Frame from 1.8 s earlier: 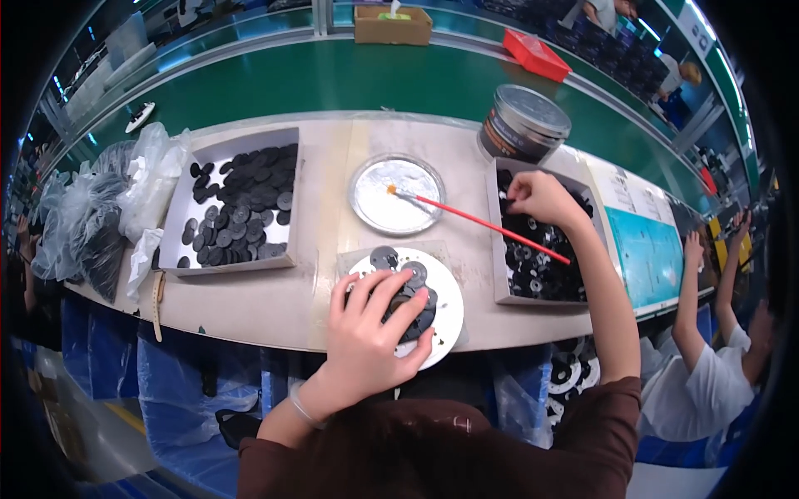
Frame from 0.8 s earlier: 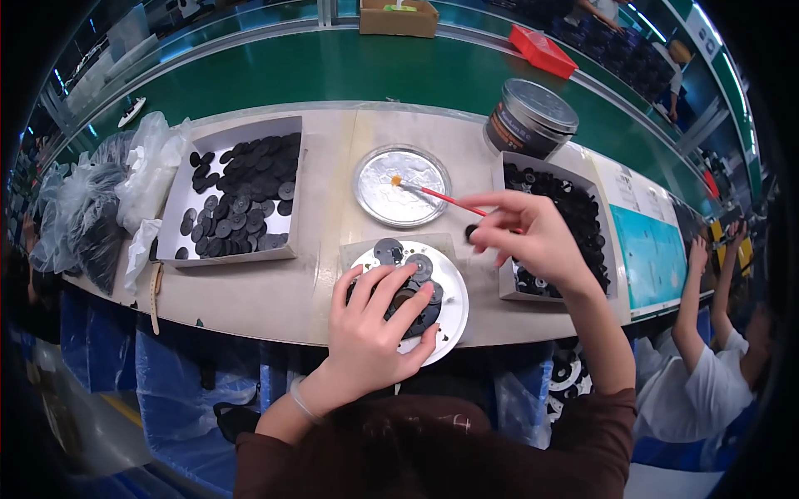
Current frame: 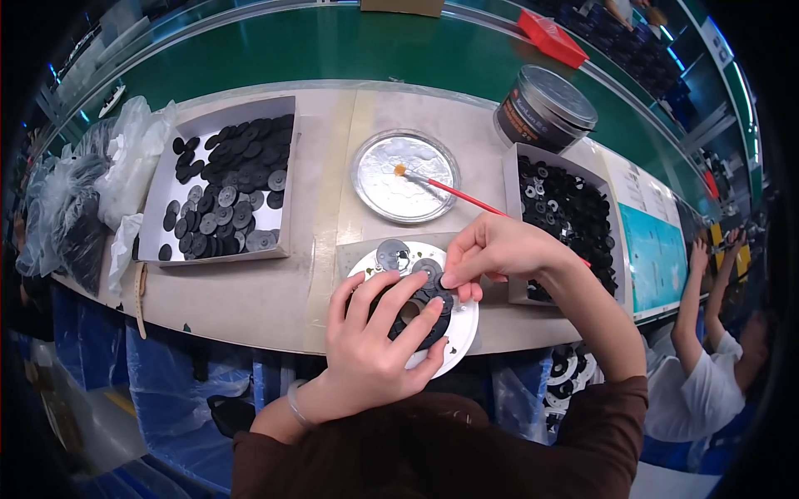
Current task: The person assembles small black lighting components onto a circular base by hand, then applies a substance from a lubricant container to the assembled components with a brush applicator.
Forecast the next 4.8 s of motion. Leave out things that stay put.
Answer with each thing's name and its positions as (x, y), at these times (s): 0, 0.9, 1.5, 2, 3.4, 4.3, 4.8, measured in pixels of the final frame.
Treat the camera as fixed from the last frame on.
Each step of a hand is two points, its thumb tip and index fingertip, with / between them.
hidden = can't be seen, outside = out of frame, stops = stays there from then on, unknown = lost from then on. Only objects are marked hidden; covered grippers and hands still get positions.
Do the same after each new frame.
red-handled brush: (489, 208) (489, 208) (505, 217) (517, 154) (548, 154) (579, 344) (587, 309)
white circular base with black mechanism: (411, 309) (421, 318) (429, 320) (425, 321) (414, 316) (424, 314) (426, 311)
right hand: (447, 282)/(453, 287) (551, 204)/(561, 212) (567, 267)/(567, 234) (549, 152)/(554, 142) (568, 139)/(551, 145) (577, 349)/(574, 340) (598, 306)/(588, 305)

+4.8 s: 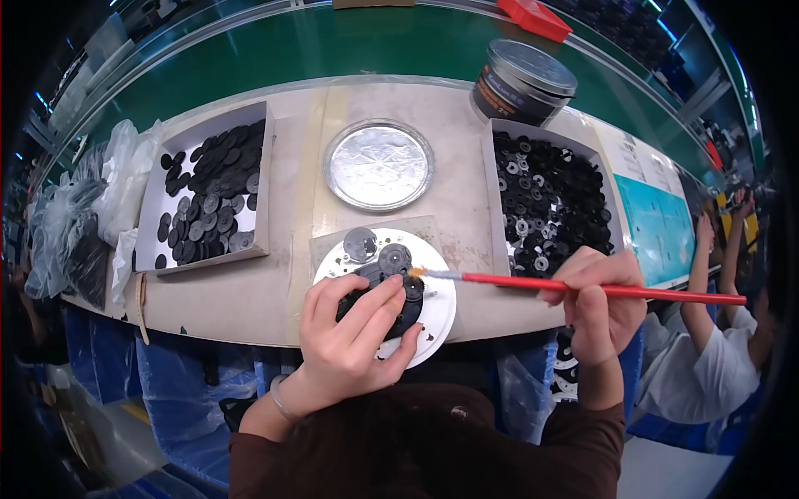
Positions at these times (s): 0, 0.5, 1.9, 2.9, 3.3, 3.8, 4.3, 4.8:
red-handled brush: (568, 287) (554, 253) (474, 175) stops
white circular base with black mechanism: (386, 297) (387, 298) (370, 206) (249, 62) stops
white circular base with black mechanism: hidden hidden hidden hidden hidden (565, 368) (558, 347) (632, 362)
left hand: (400, 323)/(398, 297) (398, 325)/(398, 297) (387, 201)/(362, 178) (333, 78)/(326, 88) (361, 292)/(352, 297) (368, 293)/(359, 303) (384, 295)/(373, 304) (386, 289)/(384, 285)
right hand: (580, 283)/(570, 282) (575, 240)/(563, 245) (607, 209)/(598, 202) (649, 309)/(638, 309) (583, 354)/(580, 356) (570, 345)/(566, 362) (576, 351)/(568, 357) (664, 336)/(650, 325)

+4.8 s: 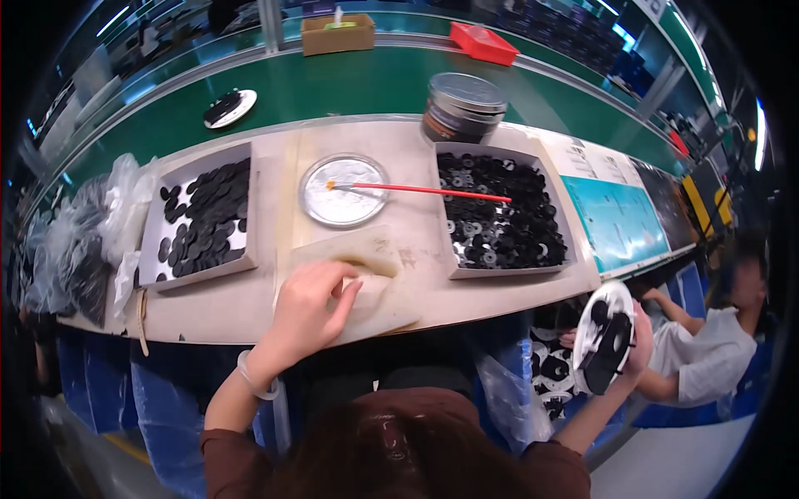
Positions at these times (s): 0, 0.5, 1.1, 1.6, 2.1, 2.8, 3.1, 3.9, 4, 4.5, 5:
white circular base with black mechanism: (604, 337) (363, 276) (354, 289) stops
flat black gear disc: hidden hidden hidden hidden hidden hidden hidden (385, 253) (375, 251) (366, 255) (366, 261)
left hand: (353, 287)/(351, 284) (372, 307)/(349, 281) (379, 313)/(357, 298) (377, 317)/(354, 303) (375, 314)/(352, 304) (385, 314)/(362, 300) (386, 313)/(365, 295) (381, 312)/(346, 258) (380, 313)/(344, 255) (380, 310)/(352, 258) (378, 310)/(360, 269)
right hand: (632, 306)/(615, 299) (417, 250)/(415, 255) (402, 266)/(399, 252) (408, 269)/(402, 254) (495, 243)/(497, 233) (256, 218)/(244, 211) (245, 212)/(243, 209) (388, 245)/(384, 244) (381, 247)/(378, 242) (365, 249)/(380, 267) (367, 249)/(386, 267)

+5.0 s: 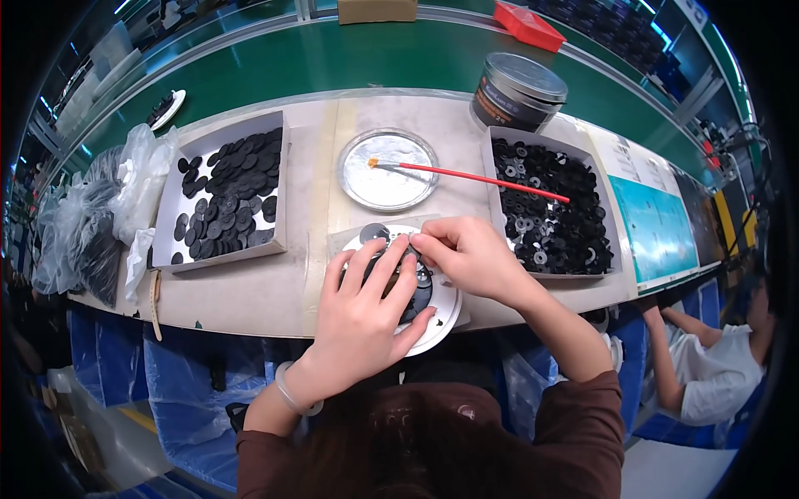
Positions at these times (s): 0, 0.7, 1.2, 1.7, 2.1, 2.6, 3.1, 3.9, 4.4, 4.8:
small black gear: hidden hidden hidden hidden hidden hidden (531, 230) (427, 270) (427, 266) (420, 277)
left hand: (423, 309)/(409, 263) (425, 312)/(411, 263) (422, 312)/(413, 259) (424, 315)/(413, 260) (423, 316)/(417, 263) (416, 313)/(408, 263) (407, 311)/(408, 262) (420, 311)/(404, 259) stops
right hand: (416, 239)/(434, 260) (419, 243)/(431, 253) (420, 240)/(430, 253) (420, 241)/(429, 250) (460, 231)/(471, 242) (532, 240)/(532, 227) (537, 237)/(534, 226) (432, 267)/(421, 265) (430, 255)/(419, 257) (457, 242)/(452, 235)

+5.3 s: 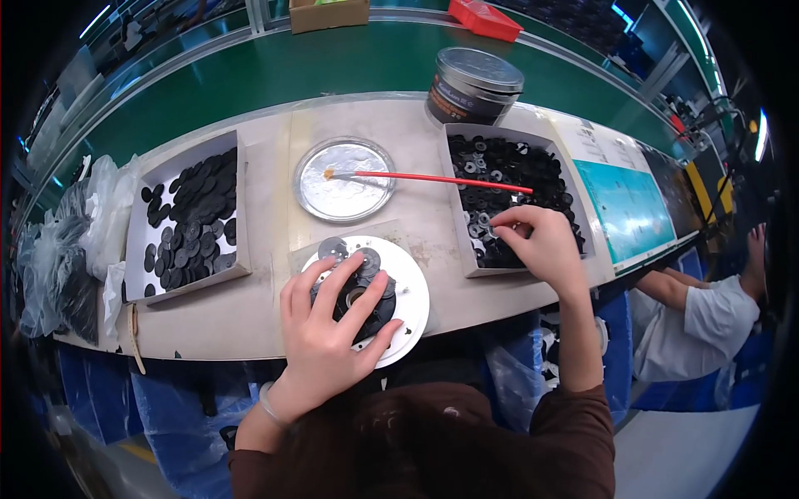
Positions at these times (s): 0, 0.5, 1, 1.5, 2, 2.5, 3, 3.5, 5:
red-handled brush: (429, 177) (429, 177) (429, 177) (429, 177) (429, 177) (429, 177) (429, 177) (429, 177) (399, 120)
small black gear: hidden hidden (483, 239) (414, 259) (392, 271) (389, 277) (388, 283) hidden hidden
left hand: (386, 323)/(381, 283) (396, 321)/(385, 282) (396, 323)/(386, 284) (390, 324)/(380, 290) (388, 326)/(381, 294) (397, 328)/(386, 297) (399, 329)/(389, 299) (396, 326)/(384, 298) (386, 326)/(378, 294)
right hand: (501, 233)/(500, 224) (483, 241)/(490, 229) (491, 238)/(491, 228) (424, 254)/(409, 251) (393, 266)/(403, 269) (393, 276)/(409, 279) (385, 276)/(425, 283) (426, 285)/(409, 269) (409, 110)/(398, 101)

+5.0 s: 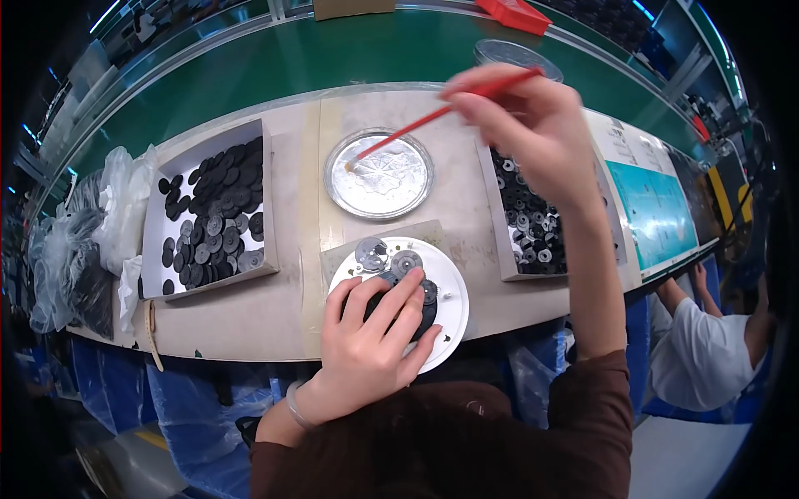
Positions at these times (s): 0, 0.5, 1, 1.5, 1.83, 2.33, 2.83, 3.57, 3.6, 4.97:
red-handled brush: (439, 114) (431, 132) (506, 120) (501, 124) (502, 129) (542, 176) (574, 305) (576, 307) (583, 308) (579, 274)
right hand: (460, 106)/(446, 95) (392, 155)/(394, 156) (473, 127)/(466, 130) (466, 135)/(462, 137) (470, 133)/(464, 140) (575, 155)/(554, 164) (577, 307)/(576, 308) (564, 311)/(567, 305) (567, 311)/(571, 304) (586, 265)/(580, 268)

